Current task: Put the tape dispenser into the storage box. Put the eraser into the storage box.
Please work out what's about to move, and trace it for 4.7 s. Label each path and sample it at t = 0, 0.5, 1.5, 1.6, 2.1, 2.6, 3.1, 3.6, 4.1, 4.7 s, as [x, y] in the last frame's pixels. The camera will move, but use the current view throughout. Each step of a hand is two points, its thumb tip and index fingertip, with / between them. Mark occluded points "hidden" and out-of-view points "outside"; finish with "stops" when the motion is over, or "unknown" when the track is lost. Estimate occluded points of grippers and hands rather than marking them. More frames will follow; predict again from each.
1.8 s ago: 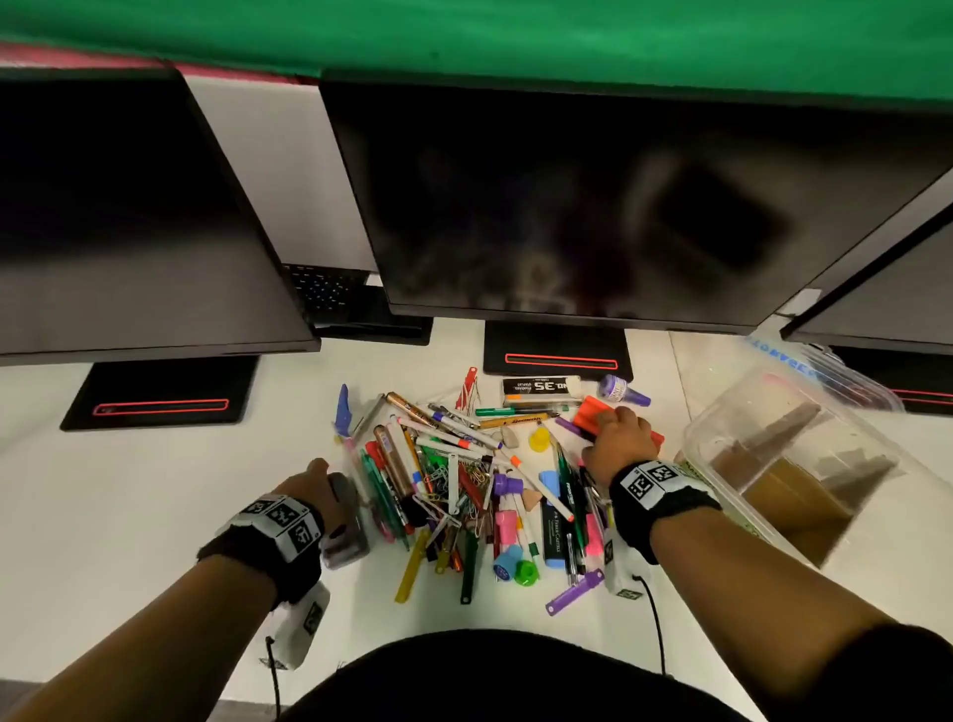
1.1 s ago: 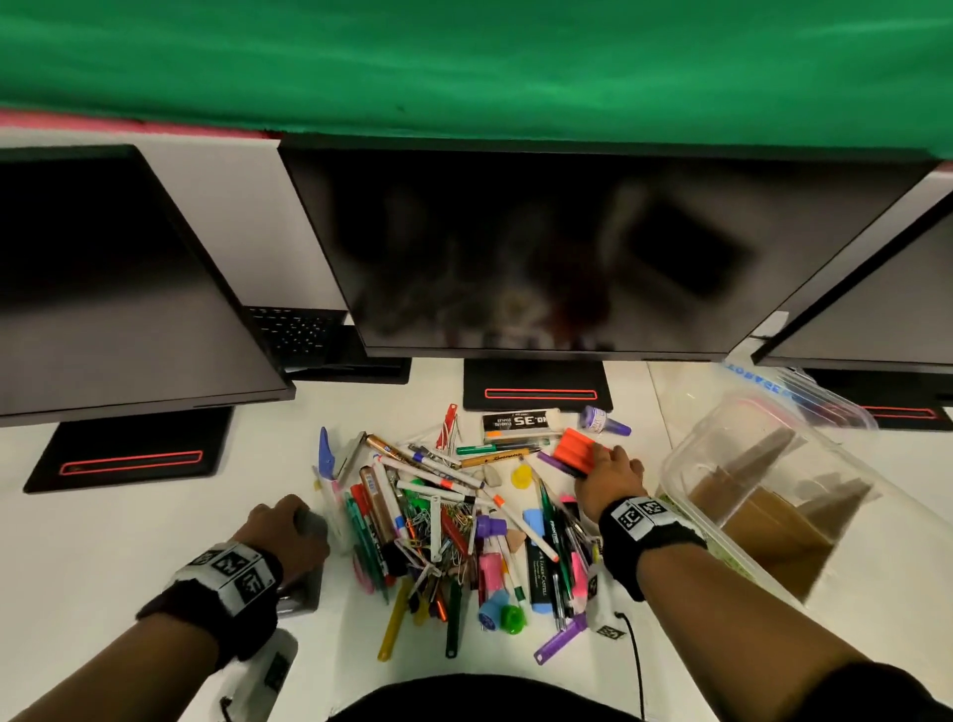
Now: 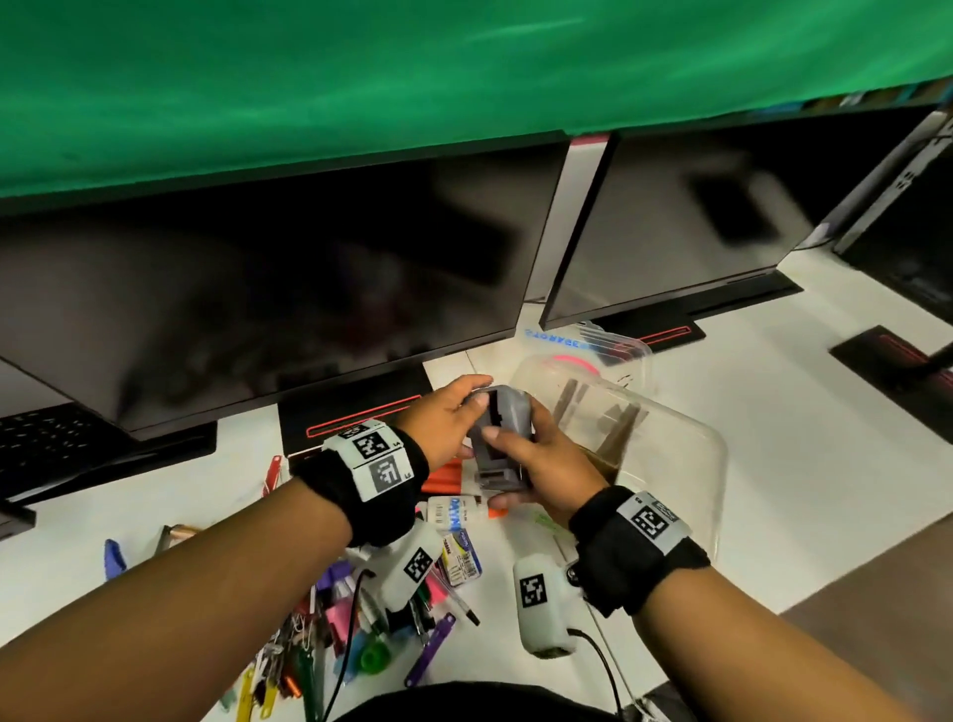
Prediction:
gray stapler-like dispenser: [503, 435] [628, 428] [585, 461] stops
orange-red stapler: [444, 478] [444, 478] [444, 478] [444, 478] [418, 472] [402, 468] [403, 456] [360, 403] [516, 402] [617, 443]
clear plastic storage box with dividers: [622, 444] [587, 454] [559, 454] [558, 455] [557, 449] [552, 449] [554, 444] [553, 444] [554, 443] [548, 451]
left hand: [485, 396]/[496, 378] [493, 502]/[494, 477] [447, 497]/[445, 497] [449, 495]/[450, 492] [466, 489]/[476, 462] [385, 485]/[404, 448] [394, 483]/[402, 445] [363, 445]/[351, 399] [467, 465]/[472, 398] [453, 482]/[464, 472]
right hand: [479, 433]/[496, 398] [621, 416]/[616, 421] [588, 445]/[588, 451] [592, 451]/[590, 459] [587, 429]/[595, 439] [474, 522]/[466, 495] [475, 506]/[461, 486] [467, 497]/[465, 479] [554, 391]/[549, 382] [616, 441]/[636, 427]

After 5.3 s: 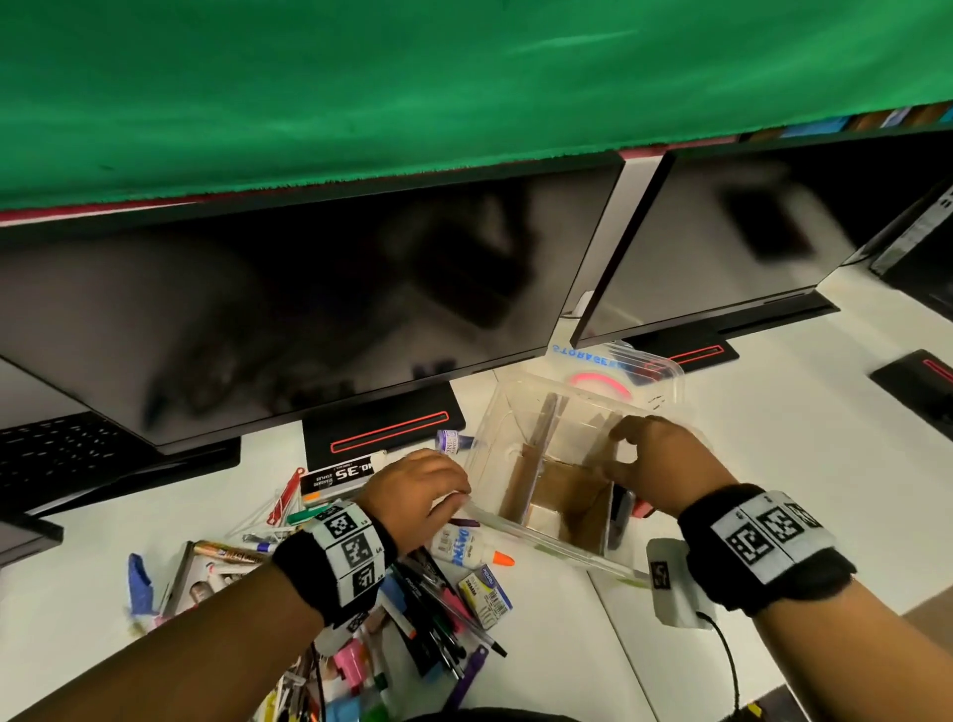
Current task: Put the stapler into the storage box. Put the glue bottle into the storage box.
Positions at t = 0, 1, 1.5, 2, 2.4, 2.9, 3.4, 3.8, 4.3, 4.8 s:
black and white No.35 staple box: [343, 475] [369, 448] [511, 471] [691, 506] [656, 523] [651, 522] [658, 514] stops
white glue bottle with orange tip: [468, 549] [468, 549] [468, 549] [468, 549] [468, 549] [468, 549] [468, 549] [479, 554] [445, 545] [541, 496]
left hand: [465, 502]/[466, 508] [360, 472]/[364, 433] [495, 490]/[510, 431] [484, 513]/[486, 501] [489, 512]/[490, 507] [489, 512]/[494, 476] [451, 551]/[468, 523] [446, 544]/[461, 518] [411, 529]/[434, 522] [473, 500]/[490, 464]
right hand: [599, 463]/[608, 437] [504, 536]/[502, 523] [540, 461]/[544, 441] [703, 467]/[709, 471] [661, 493]/[665, 484] [650, 488]/[667, 469] [552, 546]/[545, 535] [547, 543]/[545, 540] [531, 552]/[527, 531] [560, 487]/[557, 480]

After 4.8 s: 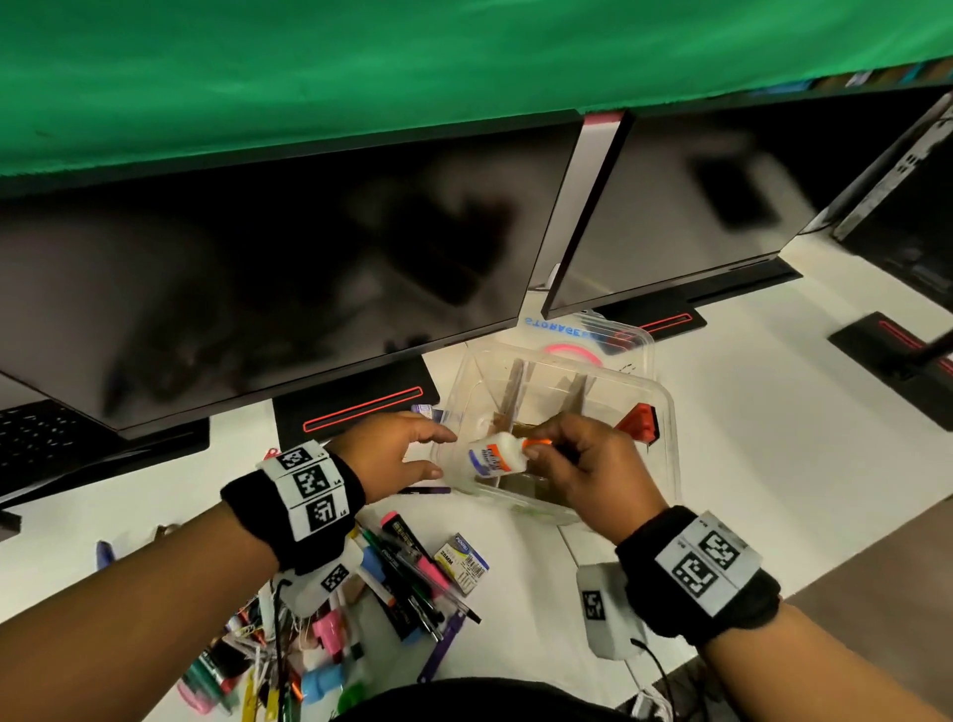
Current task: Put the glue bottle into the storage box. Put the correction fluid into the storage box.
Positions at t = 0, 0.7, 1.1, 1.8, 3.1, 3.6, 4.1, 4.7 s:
white glue bottle with orange tip: [502, 454] [586, 445] [598, 489] hidden hidden [586, 507] stops
purple correction fluid bottle: [426, 412] [426, 412] [426, 412] [428, 416] [502, 431] [623, 468] [616, 485] [609, 503]
left hand: [443, 468]/[460, 432] [451, 466]/[459, 464] [449, 467]/[457, 464] [418, 423]/[424, 404] [499, 455]/[509, 404] [466, 504]/[477, 465] [463, 500]/[463, 490] [463, 502]/[469, 491]
right hand: [527, 450]/[524, 443] [627, 442]/[616, 441] [610, 465]/[607, 471] [572, 494]/[585, 503] [527, 425]/[523, 402] [631, 467]/[633, 467] [609, 492]/[611, 475] [483, 572]/[449, 561]

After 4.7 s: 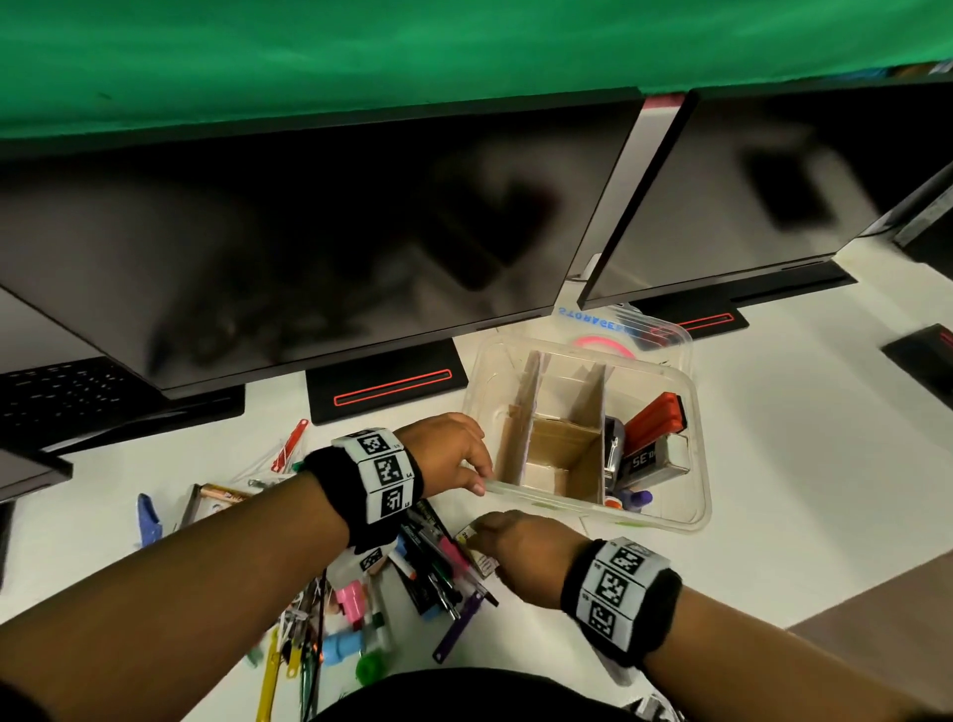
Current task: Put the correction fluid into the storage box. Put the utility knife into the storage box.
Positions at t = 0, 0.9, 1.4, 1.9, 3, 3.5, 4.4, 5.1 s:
blue-handled metal tool: [153, 521] [153, 521] [153, 521] [156, 515] [508, 368] [612, 430] [610, 439] [610, 438]
left hand: [488, 486]/[494, 475] [254, 491]/[281, 475] [148, 590]/[173, 537] [180, 534]/[163, 498] [469, 432]/[469, 370] [491, 463]/[498, 465] [488, 470]/[491, 472] [488, 469]/[491, 471]
right hand: [504, 557]/[470, 544] [453, 525]/[447, 515] [343, 601]/[309, 565] [365, 555]/[362, 542] [517, 377]/[525, 387] [609, 426]/[615, 435] [608, 439]/[614, 445] [620, 445]/[620, 426]

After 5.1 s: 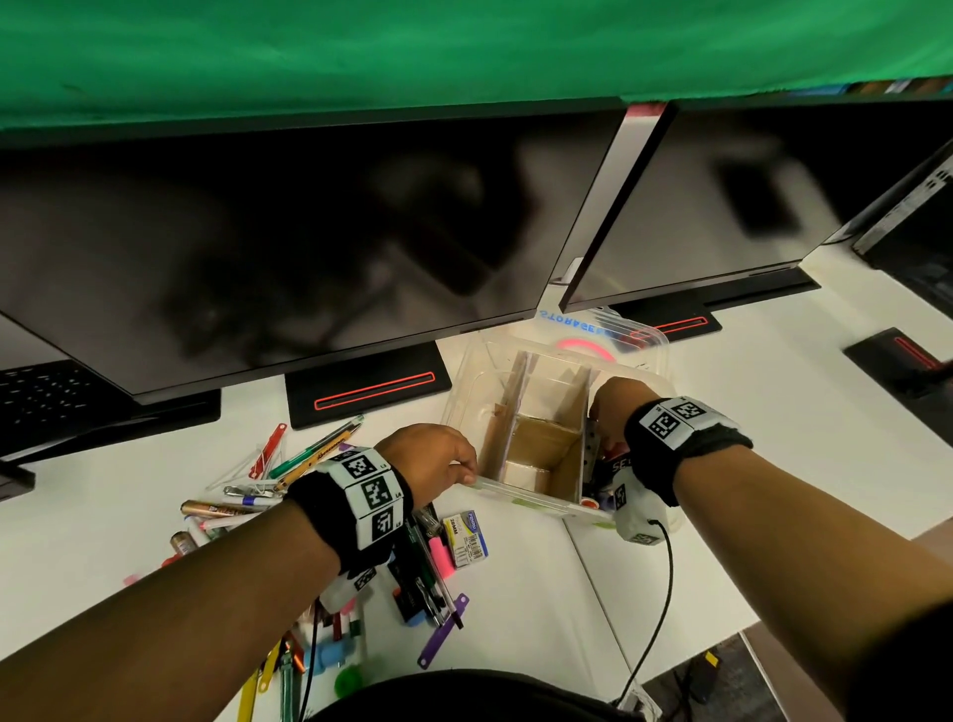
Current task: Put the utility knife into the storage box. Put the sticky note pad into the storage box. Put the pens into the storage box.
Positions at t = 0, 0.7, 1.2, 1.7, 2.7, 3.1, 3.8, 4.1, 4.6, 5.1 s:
small yellow and blue packet: [463, 537] [458, 548] [471, 560] [615, 378] [601, 397] stops
bunch of pens with blue and pink highlighters: [423, 570] [423, 570] [423, 570] [423, 570] [423, 570] [407, 558] [403, 521] [403, 510] [408, 494] [404, 483]
bunch of yellow, green and purple pens: [320, 448] [320, 448] [320, 448] [320, 448] [320, 448] [320, 448] [333, 437] [341, 438] [350, 433] [384, 450]
left hand: [474, 472]/[476, 474] [448, 467]/[458, 459] [445, 467]/[457, 462] [447, 467]/[458, 464] [335, 492]/[350, 465] [247, 557]/[223, 532] [321, 481]/[314, 441] [310, 468]/[316, 439] [321, 448]/[329, 428] [360, 464]/[361, 445]
right hand: [603, 446]/[602, 427] [475, 549]/[450, 517] [484, 553]/[475, 542] [623, 372]/[624, 363] [393, 511]/[407, 498] [382, 570]/[425, 474] [385, 554]/[416, 473] [408, 540]/[420, 467] [412, 525]/[424, 466] [402, 519]/[408, 475]

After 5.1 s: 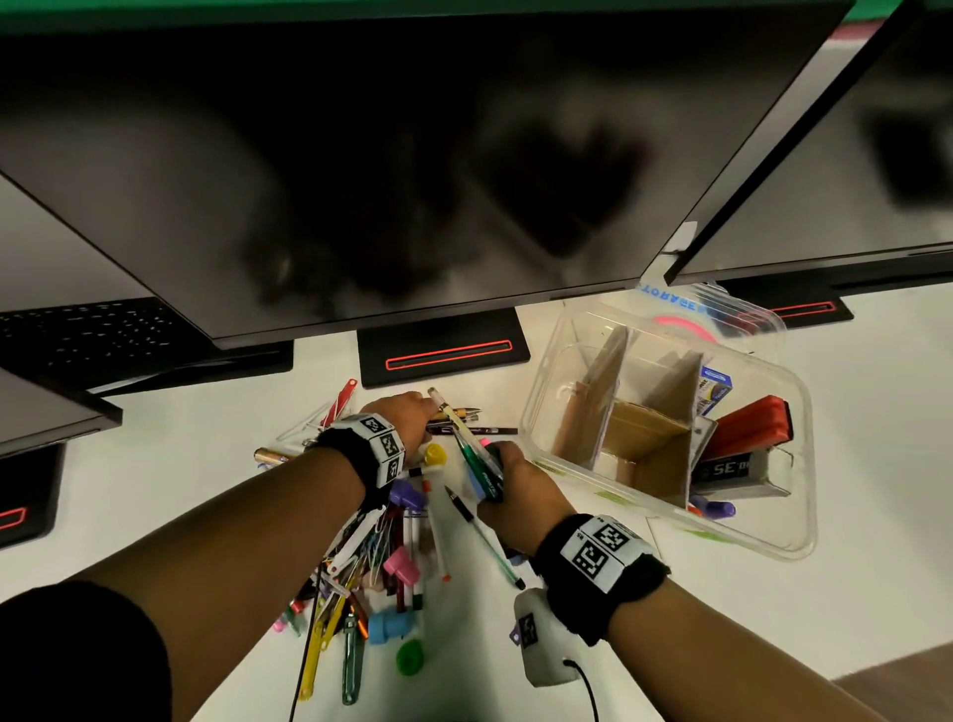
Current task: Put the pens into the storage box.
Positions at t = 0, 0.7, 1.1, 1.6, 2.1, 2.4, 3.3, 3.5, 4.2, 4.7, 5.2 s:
bunch of pens with blue and pink highlighters: [476, 459] [600, 377] [587, 399] [563, 414] stops
bunch of yellow, green and purple pens: [454, 420] [427, 367] [449, 362] [445, 371] [492, 364] [517, 350] [579, 410] [569, 405] stops
pale green pen with black ends: [484, 536] [484, 536] [484, 536] [484, 536] [484, 536] [484, 536] [484, 536] [484, 536] [484, 536] [484, 536] [407, 554]
left hand: [430, 432]/[431, 412] [397, 388]/[390, 369] [422, 382]/[413, 359] [418, 392]/[409, 366] [477, 386]/[473, 370] [521, 374]/[519, 376] [612, 362]/[585, 352] [586, 349]/[596, 345] [375, 490]/[393, 490] [359, 489]/[381, 459] [351, 490]/[369, 465]
right hand: [476, 498]/[483, 451] [570, 373]/[583, 358] [560, 403]/[568, 404] [553, 373]/[563, 379] [578, 358]/[577, 349] [583, 382]/[572, 351] [614, 512]/[597, 469] [617, 503]/[596, 473] [520, 611]/[510, 605] [501, 544]/[490, 518] [486, 521]/[484, 504]

